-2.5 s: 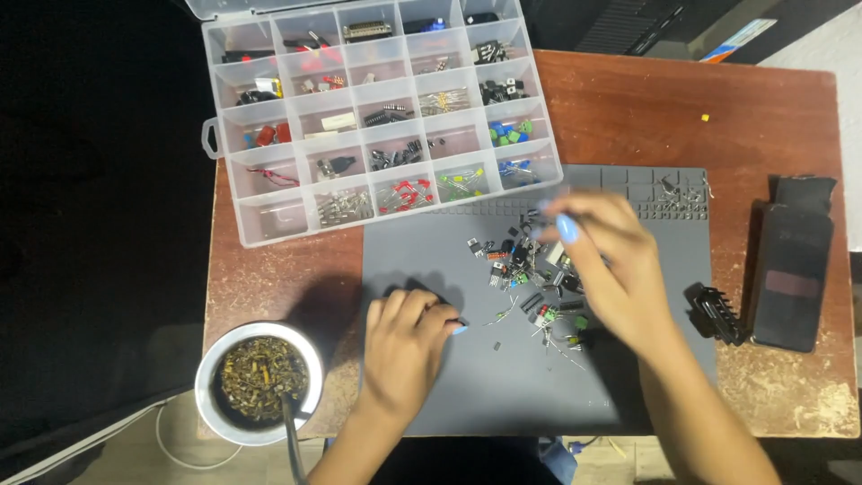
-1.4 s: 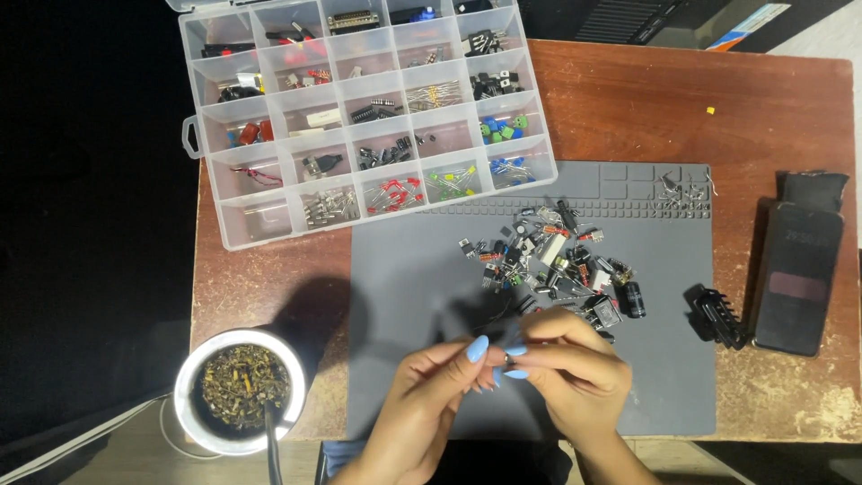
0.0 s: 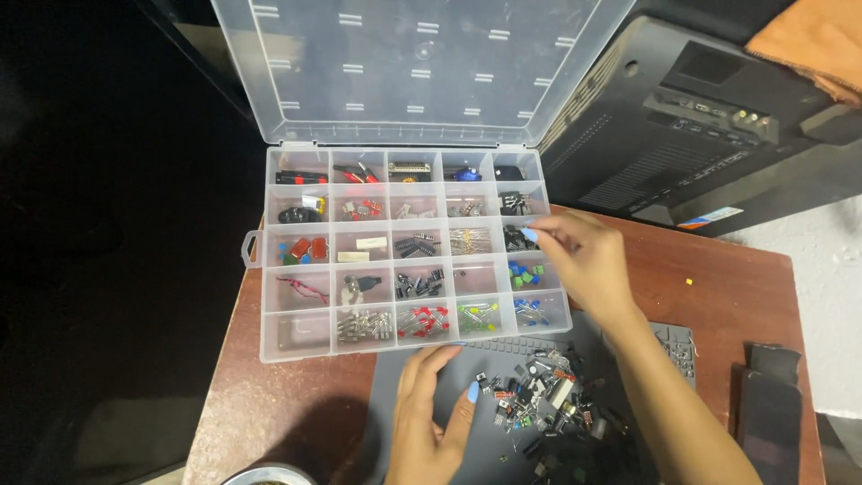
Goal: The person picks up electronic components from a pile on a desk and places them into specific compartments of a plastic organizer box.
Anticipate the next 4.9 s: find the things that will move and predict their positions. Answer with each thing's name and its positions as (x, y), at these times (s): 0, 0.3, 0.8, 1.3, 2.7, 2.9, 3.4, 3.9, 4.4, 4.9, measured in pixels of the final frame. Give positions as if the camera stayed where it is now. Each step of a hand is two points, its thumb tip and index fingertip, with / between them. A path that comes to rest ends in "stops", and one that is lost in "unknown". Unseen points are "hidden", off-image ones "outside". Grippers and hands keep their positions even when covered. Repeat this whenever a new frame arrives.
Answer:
short black pin connector: hidden hidden hidden (559, 407) (531, 451) (531, 451) (537, 381) (514, 300) (442, 239) hidden
left hand: (470, 391)/(461, 346) (470, 393)/(462, 348) (476, 411)/(484, 401) (516, 450)/(503, 433) (524, 457)/(536, 450) (519, 453)/(536, 451) (505, 442)/(521, 439) (509, 452)/(526, 452) (509, 454)/(522, 452) (502, 440)/(518, 438)
right hand: (540, 233)/(531, 229) (546, 232)/(539, 224) (575, 385)/(567, 379) (554, 432)/(577, 457) (529, 467)/(528, 446) (540, 461)/(533, 442) (554, 393)/(537, 376) (531, 304)/(496, 299) (454, 242)/(442, 233) (524, 266)/(511, 268)

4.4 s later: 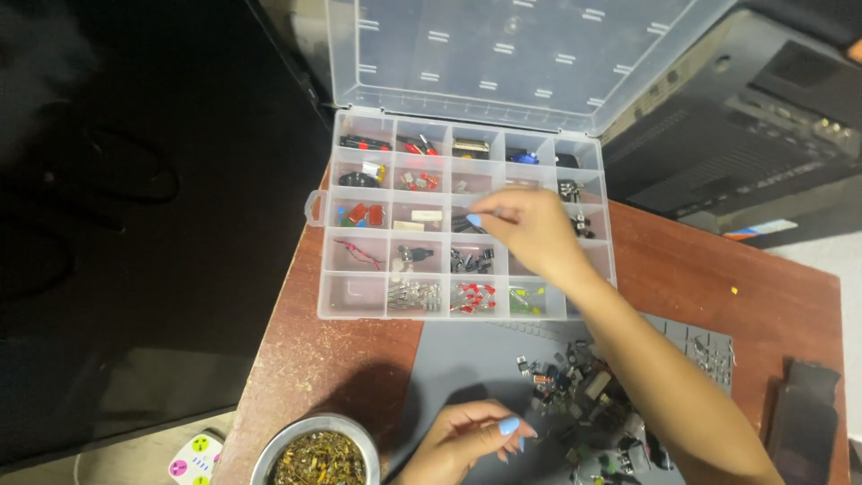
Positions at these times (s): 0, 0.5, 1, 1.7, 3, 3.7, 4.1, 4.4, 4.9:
black tactile switch: hidden hidden hidden (547, 396) (570, 433) (579, 204) hidden hidden hidden
black and white square switch: (523, 365) (523, 365) (523, 365) (523, 365) (523, 365) (523, 365) (523, 365) (523, 365) (518, 383)
left hand: (513, 428)/(525, 429) (507, 414)/(522, 415) (514, 366)/(535, 344) (536, 396)/(535, 395) (560, 438)/(565, 429) (521, 411)/(526, 408) (532, 414)/(535, 407) (541, 405)/(540, 382) (534, 406)/(542, 384)
right hand: (480, 219)/(468, 210) (550, 246)/(535, 248) (607, 408)/(588, 401) (569, 431)/(566, 403) (571, 446)/(572, 429) (591, 210)/(586, 205) (636, 285)/(624, 282) (621, 381)/(608, 370) (606, 422)/(596, 418)

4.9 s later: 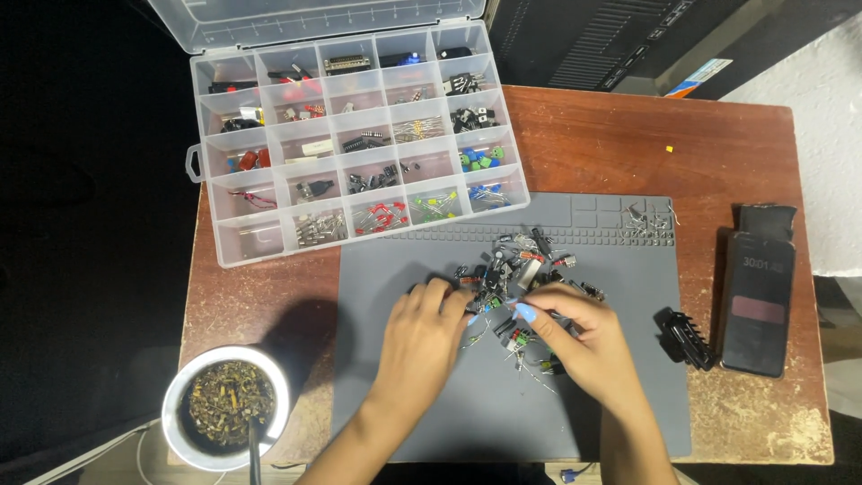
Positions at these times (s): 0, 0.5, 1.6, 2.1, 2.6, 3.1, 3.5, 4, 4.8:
black and white square switch: (464, 294) (458, 321) (488, 343) (482, 342) (484, 346) (489, 343) hidden hidden hidden
left hand: (467, 318)/(469, 295) (450, 326)/(465, 310) (485, 357)/(477, 338) (476, 349)/(468, 353) (474, 346)/(474, 381) (473, 341)/(469, 368) (454, 327)/(447, 349) (442, 307)/(434, 335) (494, 335)/(525, 314)
right hand: (526, 314)/(518, 314) (520, 326)/(514, 325) (505, 334)/(492, 352) (497, 340)/(494, 357) (494, 352)/(502, 382) (493, 349)/(501, 363) (514, 135)/(532, 157) (525, 159)/(542, 181) (568, 336)/(565, 349)

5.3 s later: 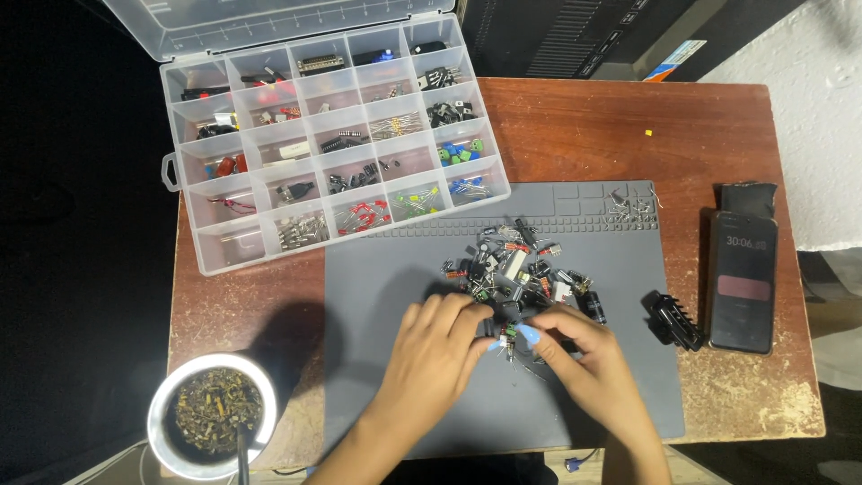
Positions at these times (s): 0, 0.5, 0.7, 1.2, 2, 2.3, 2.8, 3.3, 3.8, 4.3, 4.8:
black pin header strip: (488, 327) (494, 353) (486, 343) (481, 309) (388, 139) (377, 84) (333, 183) hidden hidden hidden hidden
left hand: (494, 342)/(488, 315) (497, 365)/(499, 334) (487, 360)/(483, 329) (463, 352)/(466, 344) (456, 359)/(461, 376) (453, 356)/(464, 376) (453, 353)/(465, 378) (484, 369)/(488, 358) (460, 325)/(463, 321) (517, 353)/(514, 316) (506, 353)/(506, 339)
right hand: (529, 336)/(523, 335) (512, 348)/(504, 343) (510, 342)/(506, 334) (501, 315)/(501, 300) (411, 153)/(411, 139) (401, 93)/(399, 84) (359, 181)/(360, 176) (373, 157)/(372, 147) (551, 267)/(544, 259) (568, 337)/(558, 338) (562, 338)/(559, 335)

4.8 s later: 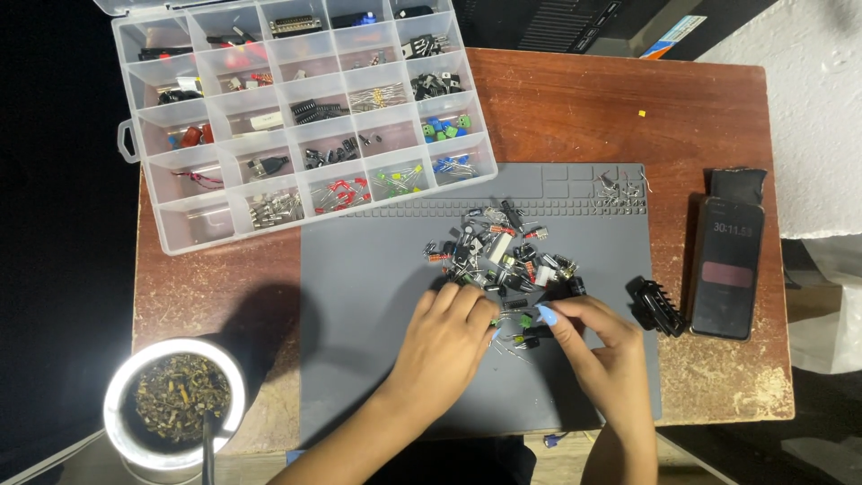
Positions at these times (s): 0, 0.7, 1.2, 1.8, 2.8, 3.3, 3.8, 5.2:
green terminal block: hidden (487, 326) (483, 316) (486, 133) hidden hidden hidden hidden
red and white connector: (509, 333) (509, 333) (509, 333) (509, 333) (488, 347) (478, 353) (485, 359) (388, 138)
left hand: (493, 331)/(493, 317) (480, 336)/(485, 320) (467, 344)/(468, 318) (447, 338)/(454, 331) (471, 358)/(478, 347) (472, 369)/(465, 349) (472, 381)/(465, 360) (427, 390)/(447, 405)
right hand: (548, 317)/(544, 314) (526, 327)/(520, 317) (483, 334)/(478, 307) (484, 130)/(495, 117) (520, 381)/(517, 361) (502, 365)/(502, 354) (490, 379)/(485, 364) (364, 158)/(357, 146)

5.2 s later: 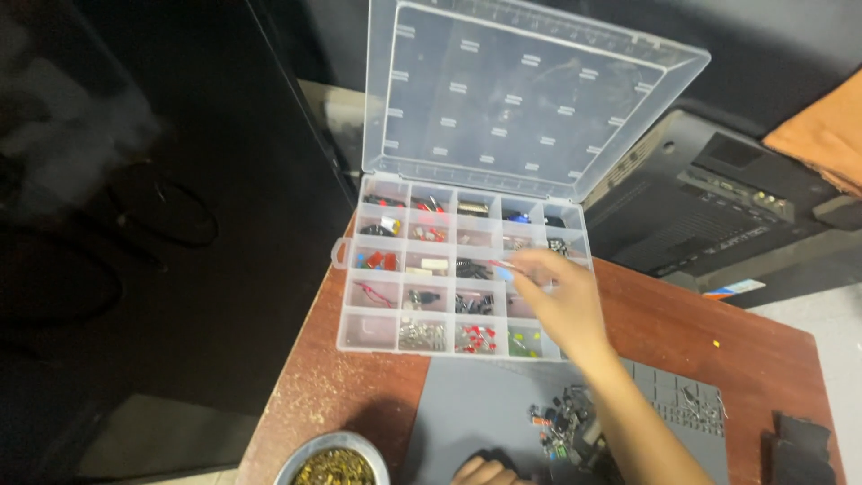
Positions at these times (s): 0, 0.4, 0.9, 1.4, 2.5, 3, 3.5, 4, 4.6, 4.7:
red and white connector: (502, 264) (447, 220) hidden hidden hidden hidden hidden hidden hidden hidden
small red circuit module: (539, 420) (539, 420) (539, 420) (556, 407) (580, 468) (575, 446) (477, 234) hidden hidden hidden
left hand: (528, 464)/outside (546, 479)/outside (542, 465)/(541, 454) (544, 409)/(548, 403) (578, 467)/(579, 460) (568, 461)/(565, 451) (547, 465)/(543, 463) (545, 477)/(540, 477) (547, 450)/(548, 445) (550, 443)/(550, 441)
right hand: (512, 274)/(505, 264) (457, 229)/(448, 222) (603, 396)/(596, 392) (603, 478)/(598, 474) (588, 470)/(585, 464) (592, 452)/(588, 446) (484, 245)/(474, 233) (492, 259)/(483, 249) (590, 441)/(583, 433) (597, 459)/(589, 455)

